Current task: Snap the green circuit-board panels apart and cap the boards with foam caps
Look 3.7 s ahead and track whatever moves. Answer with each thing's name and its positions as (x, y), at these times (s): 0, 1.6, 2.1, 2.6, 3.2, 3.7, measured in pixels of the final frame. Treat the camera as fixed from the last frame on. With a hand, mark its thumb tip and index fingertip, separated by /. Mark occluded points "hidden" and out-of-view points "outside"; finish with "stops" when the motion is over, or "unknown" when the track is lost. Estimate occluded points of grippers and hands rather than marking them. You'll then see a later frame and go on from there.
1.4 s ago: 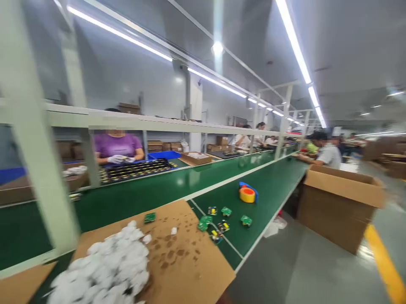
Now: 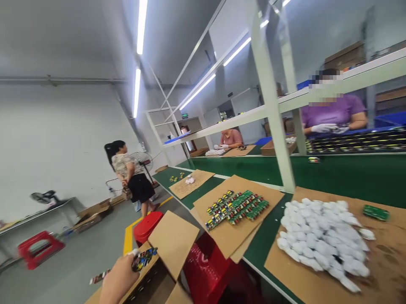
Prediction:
long green circuit-board panel: (130, 264) (232, 191) (222, 175) (392, 192) outside outside
left hand: (133, 268)/(138, 264) (235, 203)/(234, 196) (222, 171)/(220, 171) (349, 175)/(354, 166) (397, 214)/(382, 200) (403, 225)/(385, 207)

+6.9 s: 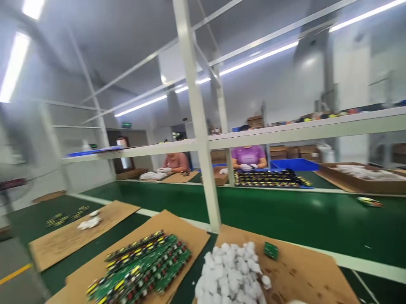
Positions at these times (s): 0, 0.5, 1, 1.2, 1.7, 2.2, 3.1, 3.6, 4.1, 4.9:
long green circuit-board panel: hidden hidden hidden hidden hidden (148, 245) (135, 254) (136, 244) (230, 277) outside

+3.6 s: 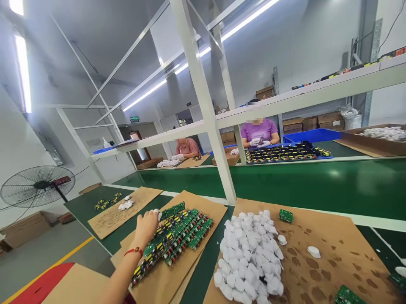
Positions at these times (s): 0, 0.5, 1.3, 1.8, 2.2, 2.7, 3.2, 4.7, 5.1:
long green circuit-board panel: (165, 215) (250, 232) (404, 252) (377, 247) (340, 225) (336, 230) (339, 232) outside outside
left hand: (161, 217)/(158, 216) (239, 229)/(235, 242) (282, 212)/(309, 226) (291, 235)/(328, 257) (299, 242)/(322, 244) (292, 232)/(302, 233) (298, 233)/(301, 233) (344, 288)/(317, 242) (329, 264)/(325, 251)

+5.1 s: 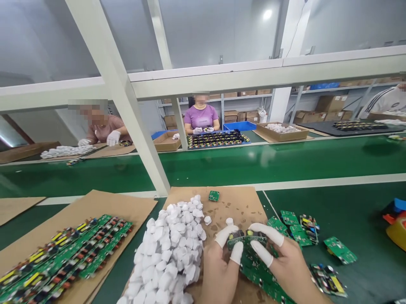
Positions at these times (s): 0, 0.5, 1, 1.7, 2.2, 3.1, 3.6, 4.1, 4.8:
long green circuit-board panel: (263, 277) (263, 277) (256, 244) (251, 239) (248, 243) (233, 245) stops
long green circuit-board panel: (48, 247) (48, 247) (48, 247) (48, 247) (48, 247) (48, 247) outside (75, 194) (273, 220)
left hand: (237, 242)/(236, 229) (232, 241)/(228, 219) (249, 258)/(242, 227) (241, 244)/(243, 240) (242, 245)/(242, 234) (150, 235)/(148, 207) (68, 245)/(66, 238) (58, 197)/(77, 187) (201, 207)/(206, 192)
right hand: (254, 241)/(248, 230) (259, 243)/(251, 220) (267, 227)/(275, 221) (264, 227)/(261, 220) (252, 241)/(245, 229) unknown

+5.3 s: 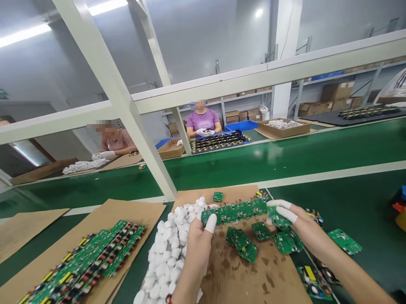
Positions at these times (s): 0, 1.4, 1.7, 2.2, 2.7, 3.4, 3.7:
long green circuit-board panel: (235, 211) (242, 243) (243, 248) (243, 248) (243, 248) (249, 227) (247, 228)
left hand: (215, 213)/(216, 205) (237, 231)/(235, 215) (243, 233)/(244, 219) (237, 232)/(237, 222) (226, 225)/(226, 214) (250, 240)/(246, 219) (246, 235)/(248, 225)
right hand: (276, 205)/(265, 202) (271, 211)/(268, 202) (258, 230)/(250, 217) (260, 233)/(255, 224) (255, 240)/(244, 217) (264, 225)/(265, 212) (259, 229)/(255, 217)

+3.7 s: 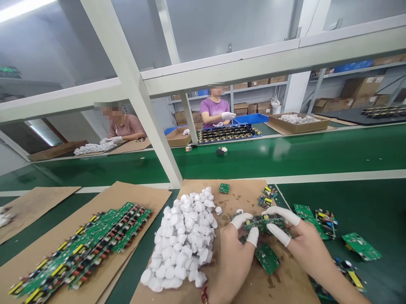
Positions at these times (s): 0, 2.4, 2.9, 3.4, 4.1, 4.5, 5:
small green circuit board with yellow transformer: hidden (238, 218) (233, 218) (238, 218) (246, 218) (250, 228) (248, 226)
white foam cap: hidden hidden (175, 213) (211, 202) (271, 205) (268, 223) (265, 225)
left hand: (255, 228)/(257, 218) (228, 217)/(236, 217) (230, 218)/(233, 208) (235, 209)/(248, 207) (241, 222)/(245, 208) (240, 231)/(251, 213) (241, 229)/(247, 213)

